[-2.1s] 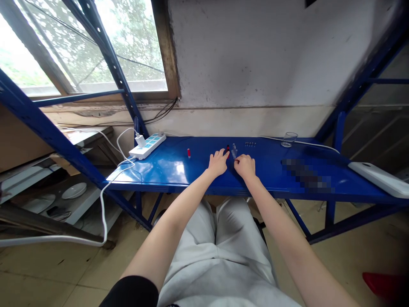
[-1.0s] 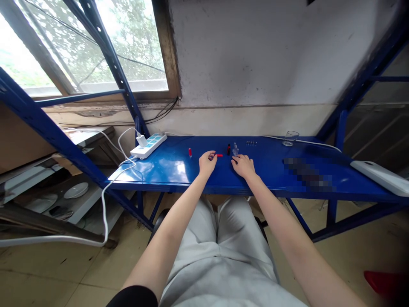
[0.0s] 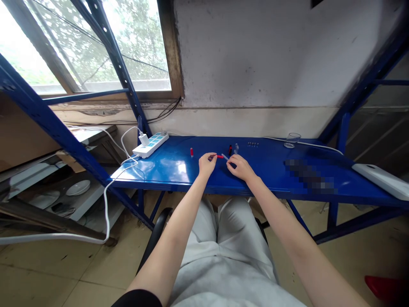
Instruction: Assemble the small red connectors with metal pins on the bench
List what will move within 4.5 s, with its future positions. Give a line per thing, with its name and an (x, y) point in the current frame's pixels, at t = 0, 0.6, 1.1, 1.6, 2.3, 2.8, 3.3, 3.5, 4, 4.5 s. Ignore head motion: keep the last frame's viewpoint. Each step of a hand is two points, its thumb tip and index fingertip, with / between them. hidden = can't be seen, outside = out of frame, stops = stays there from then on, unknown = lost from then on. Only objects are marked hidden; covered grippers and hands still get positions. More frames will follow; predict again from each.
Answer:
red connector sleeve: (220, 157) (218, 156) (223, 157) (224, 158) (226, 155) (199, 151) stops
clear pin insert: (226, 158) (225, 160) (228, 160) hidden hidden (199, 155) (195, 156) stops
left hand: (216, 156)/(217, 154) (214, 155)/(215, 152) (219, 157)/(221, 154) (221, 158)/(221, 156) (223, 153)/(224, 154) (199, 148)/(200, 148) (197, 150)/(197, 149) stops

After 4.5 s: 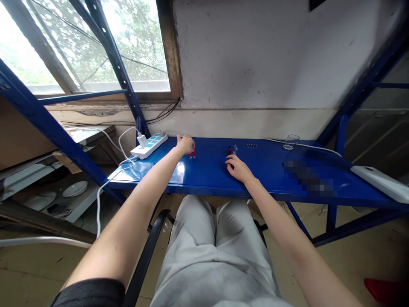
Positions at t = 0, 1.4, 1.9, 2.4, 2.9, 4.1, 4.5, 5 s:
clear pin insert: hidden hidden hidden hidden (234, 154) (225, 155) stops
left hand: (194, 151)/(194, 150) (221, 149)/(225, 145) (227, 158)/(230, 147) (228, 156)/(227, 154) (218, 156)/(218, 157) (215, 157)/(215, 157) stops
right hand: (228, 164)/(224, 164) (237, 160)/(234, 159) (238, 162)/(236, 159) (236, 162)/(234, 159) (232, 160)/(232, 157) (227, 162)/(225, 163) (233, 158)/(231, 159) (233, 158)/(231, 159)

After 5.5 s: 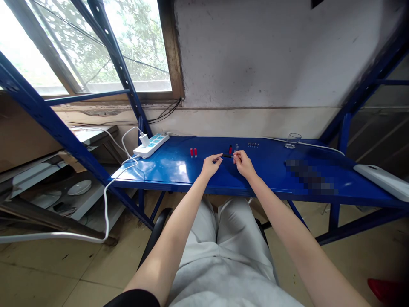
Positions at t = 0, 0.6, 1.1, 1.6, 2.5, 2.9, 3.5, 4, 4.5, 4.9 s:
black connector sleeve: (226, 156) (227, 158) (228, 160) (228, 161) (226, 156) (208, 146) (199, 151) stops
clear pin insert: (232, 157) (233, 158) (232, 160) (231, 160) (230, 156) (208, 150) (199, 155) stops
left hand: (222, 159)/(223, 154) (224, 159)/(224, 158) (225, 161)/(225, 160) (226, 162)/(225, 161) (226, 156)/(227, 155) (210, 144)/(209, 144) (199, 149)/(199, 149) (199, 149)/(199, 149) (198, 149)/(199, 149) (202, 144)/(202, 144)

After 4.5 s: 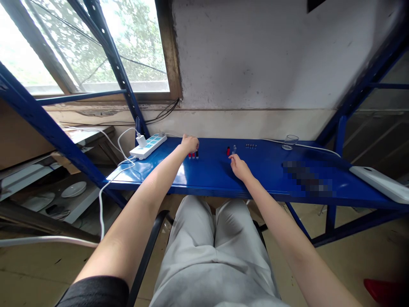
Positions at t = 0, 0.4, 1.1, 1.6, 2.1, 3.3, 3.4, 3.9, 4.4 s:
red connector sleeve: (228, 153) (228, 153) (228, 153) (228, 153) hidden (217, 154) stops
left hand: (196, 151)/(197, 150) (199, 146)/(200, 145) (222, 158)/(225, 151) (226, 156)/(229, 145) (227, 155)/(230, 149) (214, 156)/(214, 156) stops
right hand: (232, 159)/(229, 158) (232, 159)/(228, 159) (239, 158)/(237, 157) (240, 158)/(238, 156) (240, 159)/(237, 158) (228, 160)/(231, 155) (228, 159)/(231, 154) (230, 159)/(229, 155) (233, 154)/(233, 155)

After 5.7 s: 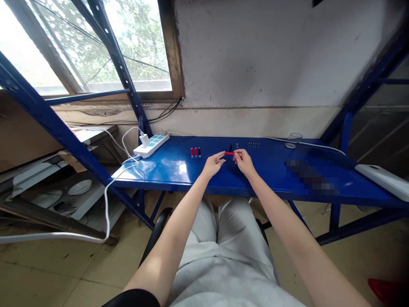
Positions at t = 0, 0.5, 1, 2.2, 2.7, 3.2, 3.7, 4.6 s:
red connector sleeve: (228, 153) (227, 156) (229, 154) (205, 152) stops
clear pin insert: (233, 153) hidden hidden (205, 156) stops
left hand: (225, 160)/(226, 151) (224, 157)/(223, 156) (227, 155)/(225, 154) (203, 148)/(205, 149) (201, 149)/(204, 148) (202, 149)/(205, 149) (206, 151)/(209, 147) (229, 154)/(232, 141)
right hand: (235, 153)/(234, 153) (232, 156)/(229, 153) (233, 156)/(230, 151) (230, 160)/(230, 150) (230, 161)/(230, 150) (230, 161)/(230, 150) (231, 160)/(230, 150) (251, 152)/(250, 150)

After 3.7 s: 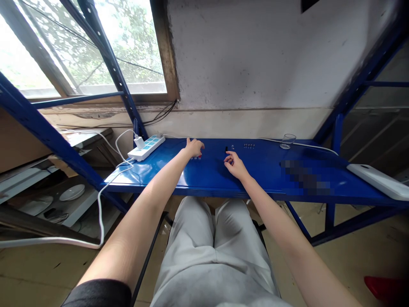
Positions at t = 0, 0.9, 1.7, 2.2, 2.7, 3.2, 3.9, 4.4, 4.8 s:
black connector sleeve: (226, 148) hidden hidden (216, 157) (215, 157) (218, 158) (218, 158) (220, 159) (221, 160)
clear pin insert: (233, 148) (233, 148) (233, 148) (233, 148) (234, 148) (227, 153) (226, 155) (225, 156) hidden
left hand: (201, 154)/(204, 150) (225, 156)/(227, 143) (224, 152)/(224, 154) (216, 160)/(215, 158) (215, 160)/(215, 158) (216, 161)/(216, 160) stops
right hand: (226, 162)/(225, 153) (246, 154)/(244, 152) (241, 156)/(238, 154) (226, 159)/(228, 154) (227, 154)/(228, 150) (234, 148)/(234, 151) (231, 149)/(231, 153) (228, 151)/(228, 154) (224, 155)/(224, 158)

